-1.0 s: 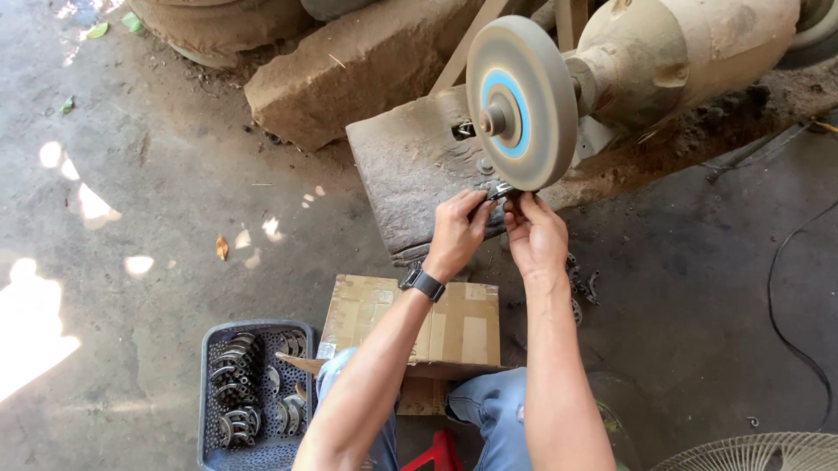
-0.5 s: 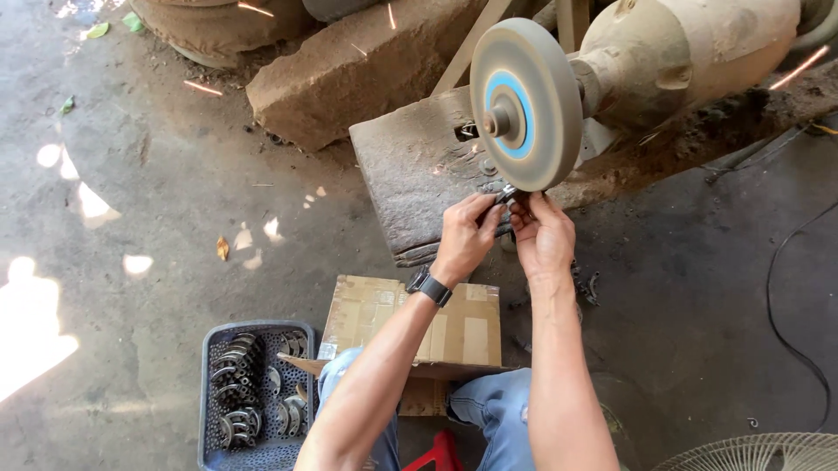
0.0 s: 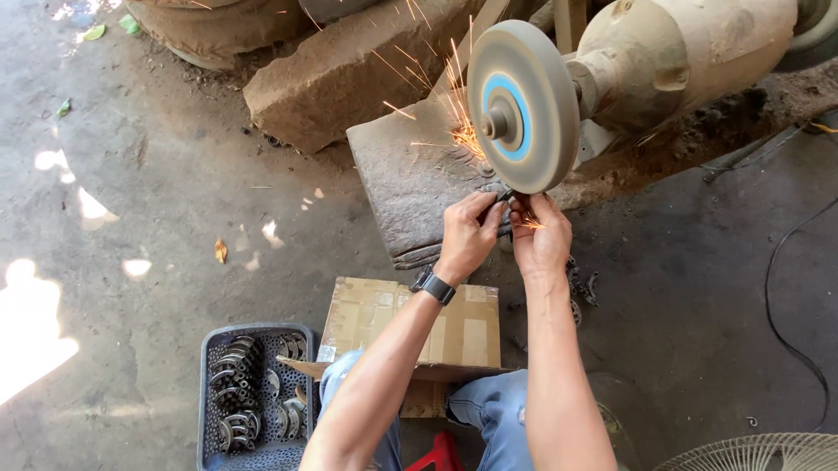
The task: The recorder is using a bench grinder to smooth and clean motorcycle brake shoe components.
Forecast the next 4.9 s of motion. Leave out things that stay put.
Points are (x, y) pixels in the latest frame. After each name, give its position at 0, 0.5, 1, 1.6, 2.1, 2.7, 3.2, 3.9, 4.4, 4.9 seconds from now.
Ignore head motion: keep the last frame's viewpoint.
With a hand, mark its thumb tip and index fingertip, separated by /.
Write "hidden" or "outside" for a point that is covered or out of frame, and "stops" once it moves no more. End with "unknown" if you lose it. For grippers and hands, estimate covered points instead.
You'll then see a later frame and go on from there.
curved metal brake shoe: (507, 196) (497, 195) (514, 195) (505, 202) (495, 195) (504, 190) (484, 189) (500, 191) (474, 190) (475, 183)
left hand: (503, 204)/(497, 201) (483, 208)/(479, 200) (506, 202)/(502, 196) (495, 202)/(494, 194) (479, 210)/(477, 197) (494, 195)/(488, 198) (469, 215)/(466, 215) (483, 202)/(489, 187) (453, 212)/(455, 208) (459, 206)/(458, 200)
right hand: (539, 190)/(531, 185) (523, 195)/(516, 189) (543, 189)/(535, 182) (533, 189)/(525, 183) (516, 199)/(512, 193) (529, 195)/(517, 190) (500, 192)/(491, 188) (515, 195)/(508, 190) (491, 195)/(484, 188) (492, 189)/(484, 185)

